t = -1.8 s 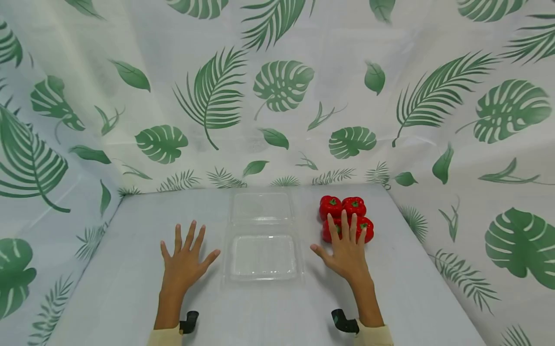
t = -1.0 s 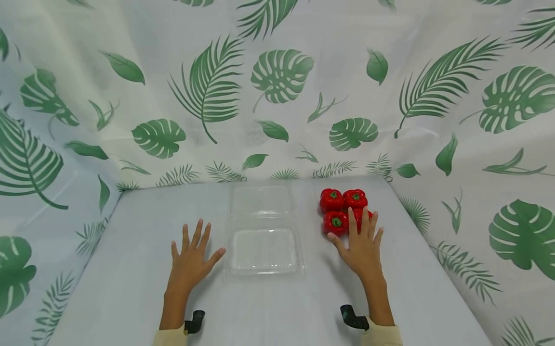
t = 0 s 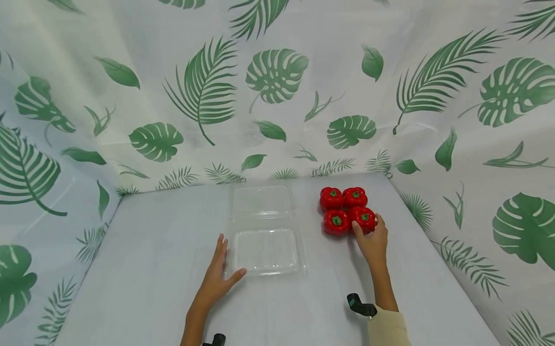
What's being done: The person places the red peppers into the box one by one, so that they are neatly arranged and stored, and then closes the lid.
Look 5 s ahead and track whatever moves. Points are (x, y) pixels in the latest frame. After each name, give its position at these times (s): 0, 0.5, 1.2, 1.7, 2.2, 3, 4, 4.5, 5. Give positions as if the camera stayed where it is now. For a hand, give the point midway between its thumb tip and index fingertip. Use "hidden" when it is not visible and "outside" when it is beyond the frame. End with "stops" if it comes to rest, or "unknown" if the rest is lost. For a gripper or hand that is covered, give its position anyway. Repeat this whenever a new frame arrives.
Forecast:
red bell pepper: (363, 220) (363, 221) (371, 223) (381, 224) (367, 217) (337, 214) (316, 208) (305, 207) (289, 214)
right hand: (374, 219) (375, 219) (385, 222) (394, 224) (379, 216) (351, 205) (330, 205) (321, 204) (303, 212)

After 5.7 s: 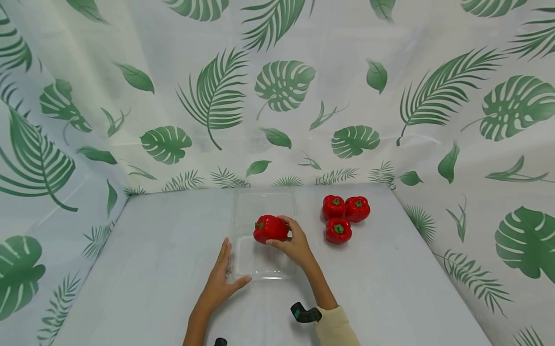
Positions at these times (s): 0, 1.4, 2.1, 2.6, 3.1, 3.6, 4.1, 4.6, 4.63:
red bell pepper: (271, 230) (250, 239) stops
right hand: (282, 229) (260, 237) (263, 238) (264, 238) (264, 238) (268, 237) (279, 233) (317, 215) (321, 215)

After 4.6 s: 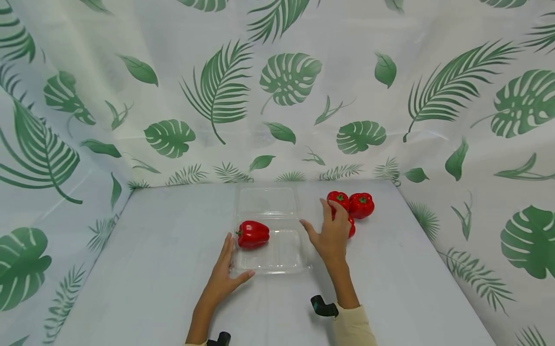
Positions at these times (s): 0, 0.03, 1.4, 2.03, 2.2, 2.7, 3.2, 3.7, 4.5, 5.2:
red bell pepper: (350, 228) (350, 228) (342, 228) (341, 228) (340, 227) (339, 227) (334, 228) (325, 224) (302, 221) (291, 226)
right hand: (321, 211) (325, 211) (351, 228) (350, 226) (349, 226) (347, 225) (343, 221) (337, 218) (313, 220) (299, 225)

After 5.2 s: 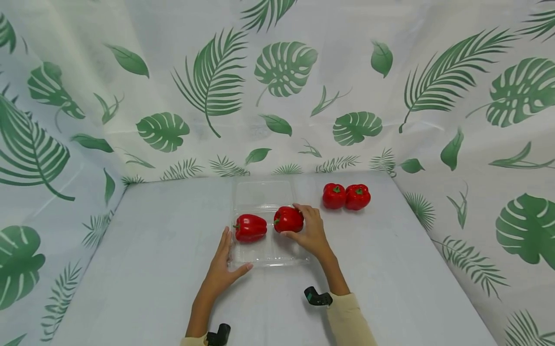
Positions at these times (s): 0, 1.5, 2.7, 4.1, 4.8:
right hand: (296, 218) (292, 222) (292, 222) (375, 198) (371, 196)

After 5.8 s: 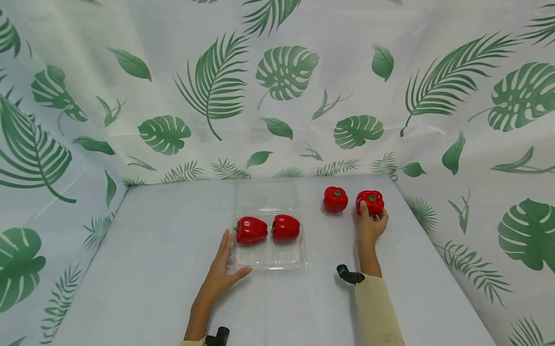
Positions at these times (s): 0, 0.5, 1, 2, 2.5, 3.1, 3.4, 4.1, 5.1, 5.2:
red bell pepper: (369, 203) (374, 207) (360, 211) (334, 210) (306, 215) (270, 239) (263, 244) (255, 248) stops
right hand: (382, 203) (386, 206) (372, 210) (345, 207) (320, 215) (280, 237) (270, 241) (263, 246) stops

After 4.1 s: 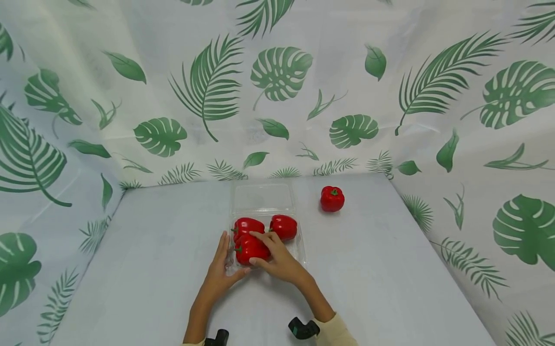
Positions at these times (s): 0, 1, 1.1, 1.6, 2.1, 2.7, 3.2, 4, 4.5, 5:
right hand: (260, 246) (259, 248) (259, 248) (259, 249) (259, 250) (260, 250) (261, 252) (274, 239) (316, 207) (343, 201)

